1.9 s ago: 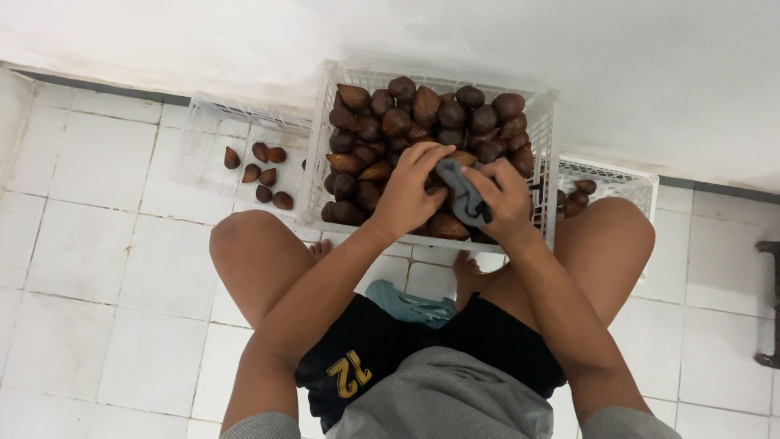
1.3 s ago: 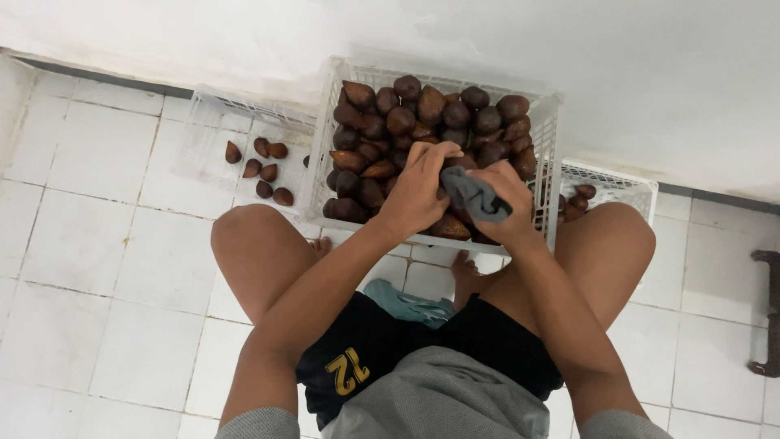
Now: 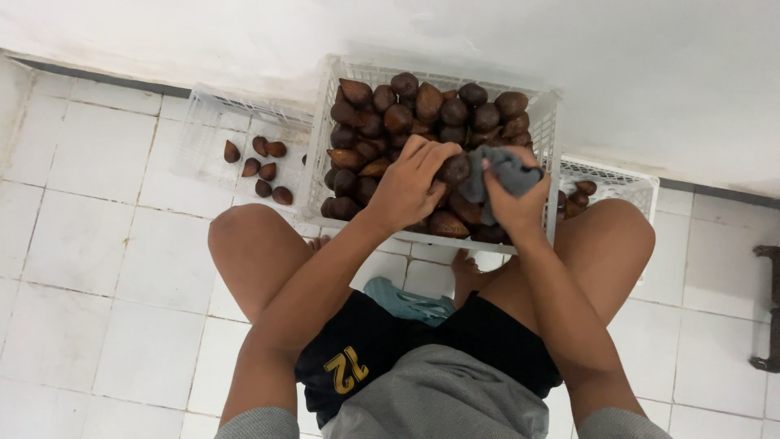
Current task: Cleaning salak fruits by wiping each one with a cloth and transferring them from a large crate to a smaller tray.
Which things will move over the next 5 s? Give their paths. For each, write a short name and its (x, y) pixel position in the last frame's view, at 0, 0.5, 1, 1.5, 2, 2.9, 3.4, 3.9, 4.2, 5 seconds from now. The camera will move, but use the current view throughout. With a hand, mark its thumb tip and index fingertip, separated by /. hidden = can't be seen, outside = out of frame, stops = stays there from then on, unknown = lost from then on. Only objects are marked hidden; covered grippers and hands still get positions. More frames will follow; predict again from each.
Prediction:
gray cloth: (500, 176) (513, 152) (412, 144) (223, 88) (262, 152) (241, 97) (489, 127) (552, 150) (548, 149) (533, 138)
reddish-brown salak fruit: (455, 168) (445, 155) (368, 110) (182, 60) (229, 145) (221, 160) (217, 169) stops
brown salak fruit: hidden hidden hidden hidden hidden hidden (423, 159) (423, 159) (431, 172) (451, 155)
left hand: (438, 176)/(462, 148) (450, 174)/(444, 131) (375, 131)/(355, 81) (71, 83)/(79, 75) (14, 109)/(16, 103) (27, 122)/(24, 114) (155, 77)/(183, 118) (384, 123)/(382, 106) (437, 187)/(438, 171) (455, 167)/(457, 143)
right hand: (479, 159)/(493, 156) (519, 140)/(536, 140) (409, 110)/(418, 97) (204, 55)/(218, 49) (247, 137)/(264, 128) (217, 87)/(227, 80) (483, 105)/(491, 97) (557, 139)/(580, 142) (552, 142)/(563, 139) (539, 136)/(553, 117)

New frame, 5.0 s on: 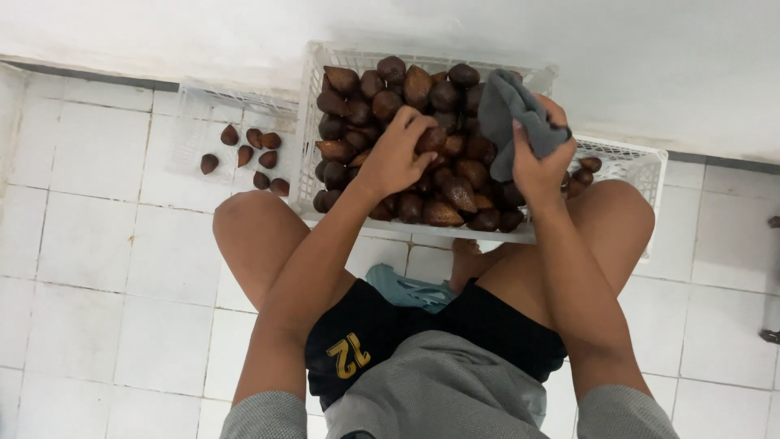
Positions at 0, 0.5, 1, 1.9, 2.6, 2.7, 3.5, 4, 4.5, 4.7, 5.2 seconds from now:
gray cloth: (512, 119) (465, 144) (466, 144) (478, 141) (472, 144) (459, 152) (453, 151) (456, 152) (443, 150) (451, 142) (453, 145)
left hand: (434, 153)/(436, 128) (444, 146)/(441, 125) (450, 151)/(449, 120) (434, 135)/(445, 113) (432, 135)/(432, 111) (430, 132)/(431, 113) (448, 152)/(439, 129) (438, 136)/(440, 113) (440, 145)/(439, 113) (440, 156)/(441, 124) (440, 152)/(439, 122)
right hand: (518, 117)/(531, 96) (463, 138)/(470, 123) (462, 154)/(481, 119) (492, 130)/(497, 118) (483, 135)/(490, 116) (456, 156)/(471, 121) (456, 135)/(464, 117) (442, 159)/(470, 117) (435, 158)/(455, 111) (449, 133)/(455, 115) (460, 121)/(458, 115)

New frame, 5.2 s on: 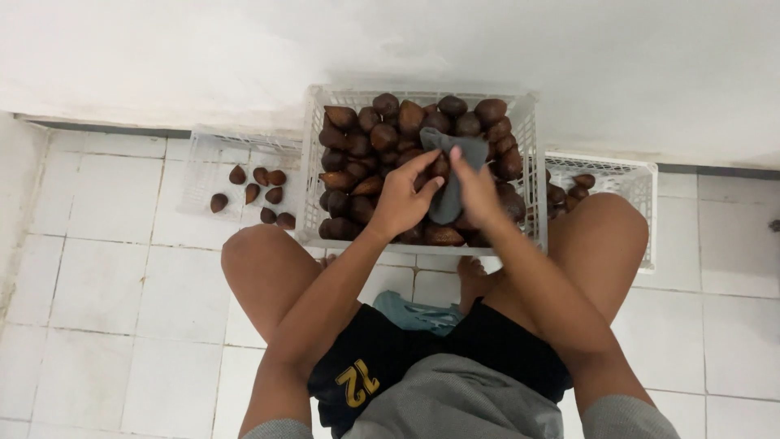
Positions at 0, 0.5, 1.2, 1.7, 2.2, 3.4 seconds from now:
gray cloth: (451, 168) (433, 171) (450, 169) (467, 176) (446, 173) (436, 195)
brown salak fruit: (436, 167) (408, 163) (426, 159) (422, 152) (421, 161) (408, 152)
left hand: (439, 175)/(436, 148) (434, 158)/(428, 138) (437, 164)/(428, 142) (423, 150)/(415, 128) (422, 154)/(424, 147) (406, 156)/(408, 125)
right hand: (455, 145)/(453, 140) (425, 179)/(439, 140) (446, 157)/(449, 144) (483, 164)/(486, 163) (435, 181)/(453, 139) (451, 169)/(446, 157)

